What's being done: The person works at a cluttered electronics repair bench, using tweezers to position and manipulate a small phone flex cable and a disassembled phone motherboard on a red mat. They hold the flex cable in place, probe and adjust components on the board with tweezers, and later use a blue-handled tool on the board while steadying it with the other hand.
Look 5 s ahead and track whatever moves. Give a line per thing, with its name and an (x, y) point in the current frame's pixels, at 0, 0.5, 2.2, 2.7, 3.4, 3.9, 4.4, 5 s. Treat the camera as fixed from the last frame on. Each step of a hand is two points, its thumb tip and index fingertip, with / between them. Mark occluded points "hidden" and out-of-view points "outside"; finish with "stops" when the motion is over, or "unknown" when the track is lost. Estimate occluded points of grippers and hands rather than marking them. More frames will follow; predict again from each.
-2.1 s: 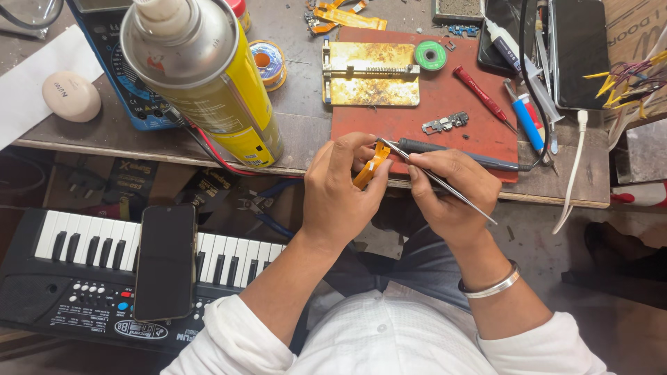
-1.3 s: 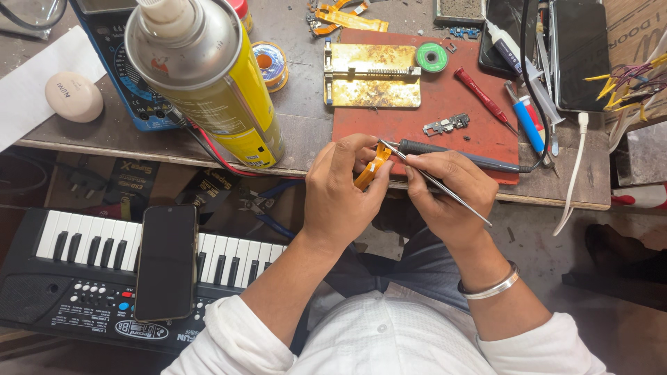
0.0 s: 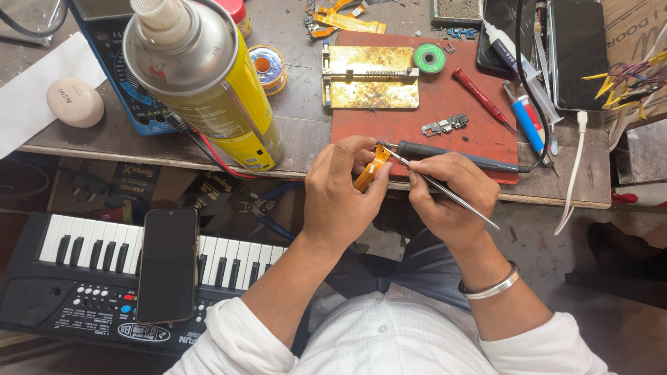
orange flex cable: (372, 168) (372, 169) (370, 170) (369, 172) (368, 173) (369, 174) (407, 149) (466, 157)
steel tweezers: (439, 185) (439, 187) (436, 187) (435, 188) (439, 191) (443, 193) (507, 166) (546, 156)
left hand: (387, 165)/(370, 142) (387, 165)/(370, 143) (385, 167)/(369, 145) (385, 168)/(368, 146) (385, 168)/(367, 146) (383, 170)/(367, 149) (422, 155)/(414, 122) (469, 171)/(460, 144)
right hand: (413, 169)/(418, 161) (413, 169)/(417, 161) (409, 169)/(413, 161) (408, 169)/(414, 161) (411, 174)/(415, 165) (415, 173)/(419, 167) (476, 149)/(485, 141) (534, 148)/(532, 129)

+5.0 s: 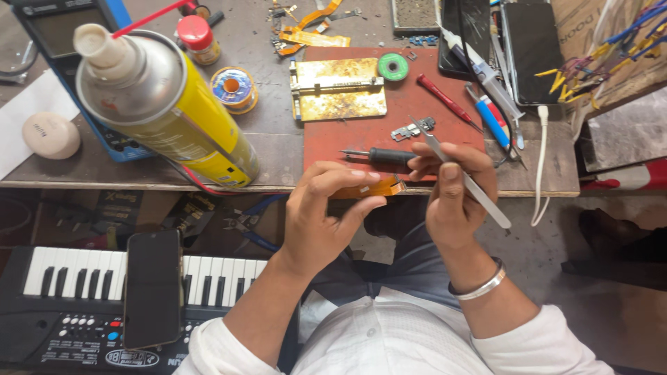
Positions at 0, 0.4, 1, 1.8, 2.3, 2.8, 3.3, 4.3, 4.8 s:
orange flex cable: (373, 187) (426, 185) (399, 205) (399, 206) (399, 206) (398, 204) (388, 201) (317, 92) (284, 85)
steel tweezers: (464, 178) (492, 172) (463, 195) (461, 202) (460, 207) (459, 209) (457, 202) (413, 102) (395, 94)
left hand: (382, 200)/(360, 176) (426, 199)/(409, 174) (401, 218)/(383, 196) (402, 218)/(386, 198) (403, 218)/(390, 199) (401, 217)/(389, 197) (391, 212)/(376, 193) (329, 87)/(298, 47) (300, 71)/(265, 38)
right hand: (450, 171)/(448, 150) (487, 168)/(477, 151) (435, 186)/(450, 171) (424, 206)/(447, 182) (423, 206)/(446, 188) (421, 202)/(441, 190) (429, 194)/(445, 180) (384, 80)/(398, 63) (356, 60)/(376, 49)

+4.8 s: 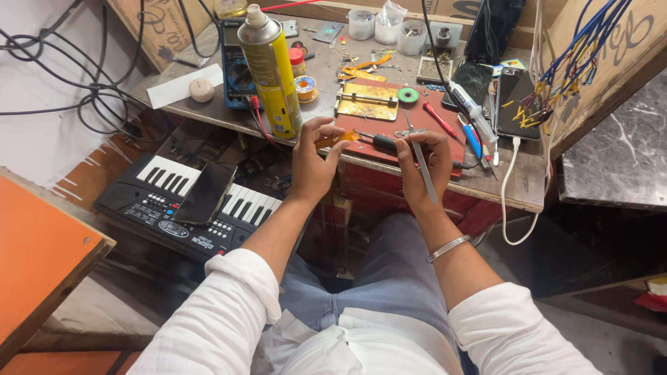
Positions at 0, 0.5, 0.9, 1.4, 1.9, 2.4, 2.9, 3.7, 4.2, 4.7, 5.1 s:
orange flex cable: (339, 139) (334, 152) (342, 180) (352, 199) (355, 200) (353, 201) (352, 196) (349, 189) (361, 202) (373, 234) (370, 260)
steel tweezers: (422, 162) (429, 182) (446, 195) (456, 196) (502, 60) (472, 60) (444, 59) (447, 196) (450, 229) (482, 269) (489, 339)
black-handled soldering iron: (389, 145) (389, 145) (401, 171) (419, 155) hidden hidden hidden (462, 54) hidden hidden hidden
left hand: (353, 132)/(334, 105) (343, 149)/(324, 127) (343, 186)/(324, 166) (351, 207)/(332, 188) (353, 208)/(335, 190) (352, 209)/(334, 190) (351, 204)/(334, 184) (345, 196)/(332, 171) (350, 206)/(359, 189) (375, 257)/(377, 235) (376, 288)/(375, 262)
right hand: (395, 132)/(412, 127) (414, 152)/(418, 147) (420, 187)/(426, 179) (443, 186)/(443, 180) (500, 65)/(493, 67) (459, 50)/(460, 53) (443, 77)/(441, 78) (419, 188)/(430, 189) (421, 219)/(433, 219) (449, 248)/(458, 227) (456, 338)/(446, 295)

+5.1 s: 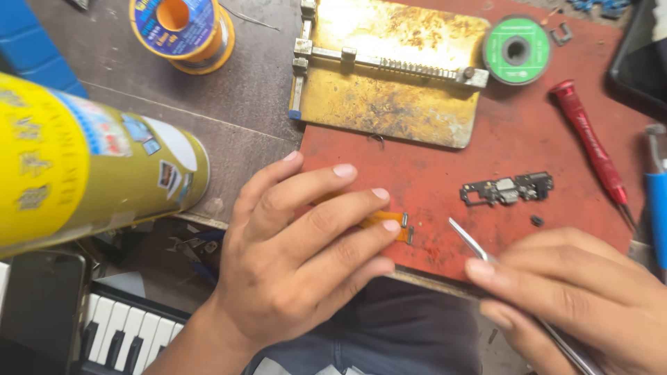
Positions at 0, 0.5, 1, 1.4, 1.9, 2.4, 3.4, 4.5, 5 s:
orange flex cable: (377, 220) (388, 256) (388, 264) (388, 266) (390, 270) (398, 263) stops
steel tweezers: (542, 323) (500, 337) (491, 340) (488, 342) (488, 343) (491, 337) (489, 334) (500, 356) (495, 359)
left hand: (386, 263)/(386, 227) (399, 307)/(398, 262) (403, 311)/(399, 269) (406, 312)/(403, 270) (388, 308)/(400, 286) (376, 311)/(394, 276) (378, 316)/(393, 279) (374, 321)/(391, 279) (373, 320)/(390, 277)
right hand: (487, 301)/(487, 259) (498, 357)/(496, 338) (482, 362)/(478, 332) (484, 365)/(479, 328) (492, 370)/(484, 325) (480, 357)/(482, 324) (492, 370)/(480, 324) (507, 372)/(513, 348) (509, 374)/(511, 354)

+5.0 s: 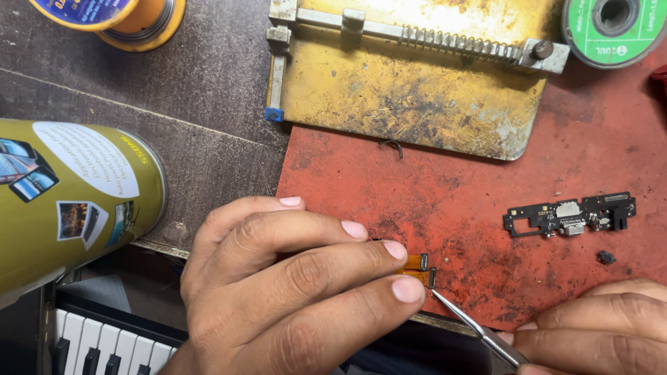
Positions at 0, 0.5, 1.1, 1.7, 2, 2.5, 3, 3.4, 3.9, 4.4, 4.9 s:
orange flex cable: (415, 268) (414, 266) (415, 269) (411, 255) (400, 213) (349, 43) (349, 43) outside outside outside (327, 55)
steel tweezers: (504, 349) (509, 346) (508, 338) (505, 327) (550, 283) (491, 73) outside outside outside outside (506, 47)
small black phone circuit board: (569, 216) (569, 216) (569, 216) (569, 216) (569, 216) (569, 216) (569, 216) (569, 216) outside outside (429, 30)
left hand: (385, 330)/(405, 282) (386, 328)/(406, 280) (385, 329)/(406, 284) (391, 286)/(404, 266) (389, 205)/(391, 196) (331, 26)/(337, 16) outside outside outside outside (331, 69)/(321, 55)
right hand: (517, 364)/(523, 346) (517, 359)/(531, 338) (510, 352)/(526, 335) (502, 357)/(521, 338) (493, 262)/(534, 242) (444, 64)/(458, 45) outside outside outside outside (457, 60)/(448, 48)

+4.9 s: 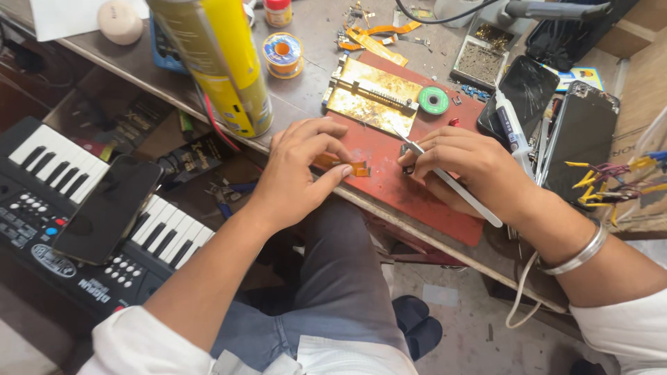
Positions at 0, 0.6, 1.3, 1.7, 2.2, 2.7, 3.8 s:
orange flex cable: (344, 165) (358, 178) (377, 196) (374, 194) (377, 194) stops
steel tweezers: (451, 181) (455, 182) (453, 213) (455, 211) (454, 221) (453, 221) (448, 227)
small black phone circuit board: (407, 161) (389, 186) (399, 214) stops
left hand: (345, 173)/(341, 163) (355, 170)/(356, 163) (371, 216)/(375, 200) (366, 213)/(374, 199) (369, 214)/(374, 199) stops
right hand: (424, 184)/(418, 175) (419, 190)/(429, 168) (409, 237)/(422, 196) (411, 234)/(423, 194) (420, 225)/(421, 210) (424, 221)/(421, 209) (419, 227)/(415, 205)

